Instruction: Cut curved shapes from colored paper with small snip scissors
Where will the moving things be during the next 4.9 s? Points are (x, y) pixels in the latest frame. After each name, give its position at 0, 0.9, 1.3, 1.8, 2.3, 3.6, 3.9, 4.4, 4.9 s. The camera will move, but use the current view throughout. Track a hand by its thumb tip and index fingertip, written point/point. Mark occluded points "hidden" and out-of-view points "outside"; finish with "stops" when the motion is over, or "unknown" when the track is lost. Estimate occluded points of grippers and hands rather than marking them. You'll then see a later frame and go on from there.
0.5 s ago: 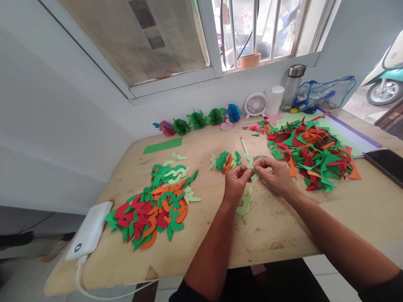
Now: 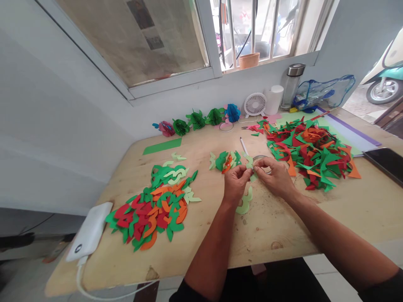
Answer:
right hand: (257, 168)/(255, 171) (257, 167)/(254, 168) (256, 168)/(256, 172) (262, 161)/(259, 165) (263, 165)/(261, 167) (264, 170)/(260, 170) stops

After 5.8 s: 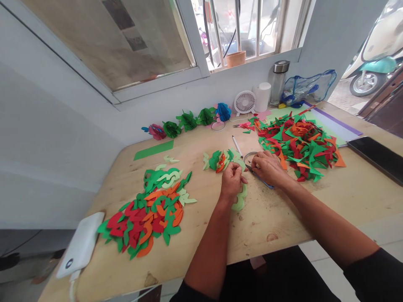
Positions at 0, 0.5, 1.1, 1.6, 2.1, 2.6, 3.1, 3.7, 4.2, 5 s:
light green curved paper cutout: (239, 161) (239, 162) (240, 161) (239, 159) (245, 157) stops
left hand: (244, 167)/(240, 169) (243, 164)/(240, 166) (246, 166)/(242, 167) (244, 166)/(237, 167) (244, 168)/(246, 168) (244, 168)/(248, 169) (245, 169)/(249, 169) (246, 168)/(249, 169) (246, 169)/(249, 169) (243, 167)/(245, 169)
right hand: (253, 167)/(254, 169) (248, 163)/(250, 165) (246, 166)/(245, 166) (247, 165)/(246, 167) (247, 166)/(245, 168) (247, 168)/(243, 165) stops

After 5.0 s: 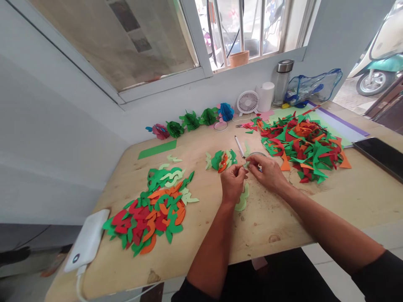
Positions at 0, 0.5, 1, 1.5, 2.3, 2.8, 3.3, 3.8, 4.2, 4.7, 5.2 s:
light green curved paper cutout: (247, 159) (247, 156) (247, 155) (244, 160) (242, 163) (241, 162) (242, 165) (243, 171) (249, 176) (257, 176) (257, 176)
left hand: (245, 168)/(248, 169) (247, 165)/(247, 168) (248, 164)/(248, 171) (241, 163)/(240, 160) (243, 164)/(239, 160) (246, 164)/(240, 159) (241, 166)/(239, 159) (242, 166)/(241, 168) (252, 171)/(249, 176) (258, 181)/(258, 184) (257, 182)/(259, 184)
right hand: (251, 166)/(246, 163) (252, 159)/(252, 165) (250, 162)/(254, 169) (248, 167)/(256, 174) (244, 172)/(253, 178) (245, 170)/(255, 177) (245, 165)/(255, 176) (259, 154)/(260, 160) (258, 162)/(256, 164) stops

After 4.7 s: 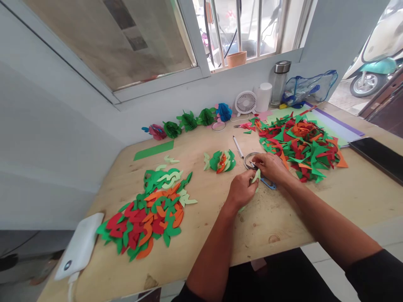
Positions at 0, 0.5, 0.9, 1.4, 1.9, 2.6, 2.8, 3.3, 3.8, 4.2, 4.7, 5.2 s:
light green curved paper cutout: (256, 176) (256, 176) (256, 176) (254, 174) (246, 175) stops
left hand: (257, 181)/(257, 184) (256, 182)/(258, 185) (258, 182)/(258, 185) (257, 178)/(255, 183) (251, 167)/(247, 170) (249, 166)/(249, 171) (248, 166)/(249, 172) (249, 167)/(250, 172) (250, 167)/(251, 171) (251, 167)/(250, 173) stops
right hand: (256, 163)/(253, 164) (257, 165)/(253, 166) (254, 164)/(255, 166) (256, 157)/(257, 160) (250, 161)/(252, 163) (245, 164)/(248, 166) stops

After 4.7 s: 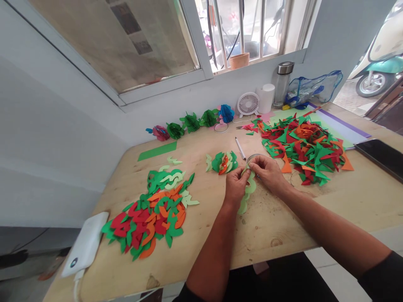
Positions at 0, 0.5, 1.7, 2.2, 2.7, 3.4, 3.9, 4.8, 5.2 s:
light green curved paper cutout: (251, 179) (250, 178) (250, 178) (249, 178) (248, 177) (247, 178) (248, 178) (242, 181) (256, 176)
left hand: (253, 169)/(253, 174) (251, 167)/(252, 176) (251, 168)/(253, 175) (250, 167)/(252, 175) (249, 167)/(250, 174) (249, 169)/(249, 177) (250, 169)/(250, 178) (243, 166)/(241, 172) (257, 178)/(256, 182)
right hand: (249, 165)/(252, 169) (248, 165)/(249, 168) (248, 165)/(252, 172) (247, 165)/(252, 171) (246, 168)/(248, 169) (246, 167)/(248, 170) (247, 166)/(251, 171) (258, 166)/(256, 167) (261, 168)/(255, 168)

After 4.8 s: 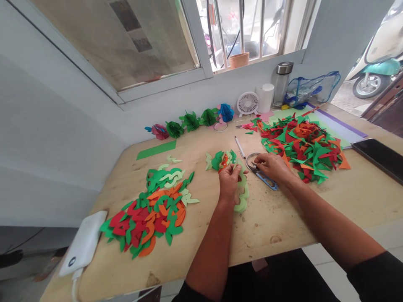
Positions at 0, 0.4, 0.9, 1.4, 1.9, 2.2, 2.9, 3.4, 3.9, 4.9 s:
light green curved paper cutout: (242, 179) (255, 175) (259, 178) (258, 177) (259, 177) (257, 177) (258, 177) (260, 178) (239, 173) (243, 172)
left hand: (243, 165)/(241, 170) (256, 176)/(256, 180) (257, 183)/(261, 185) (256, 182)/(260, 184) (256, 182)/(260, 184) (255, 182)/(259, 184) (257, 182)/(259, 185) (259, 182)/(260, 185) (239, 164)/(241, 165) (242, 162)/(242, 165)
right hand: (258, 165)/(256, 166) (261, 167)/(255, 167) (260, 166)/(256, 168) (261, 167)/(257, 168) (257, 166)/(257, 168) (257, 165)/(257, 169) (259, 166)/(259, 169) (261, 160)/(262, 163) (252, 163)/(252, 166) (248, 167)/(247, 171)

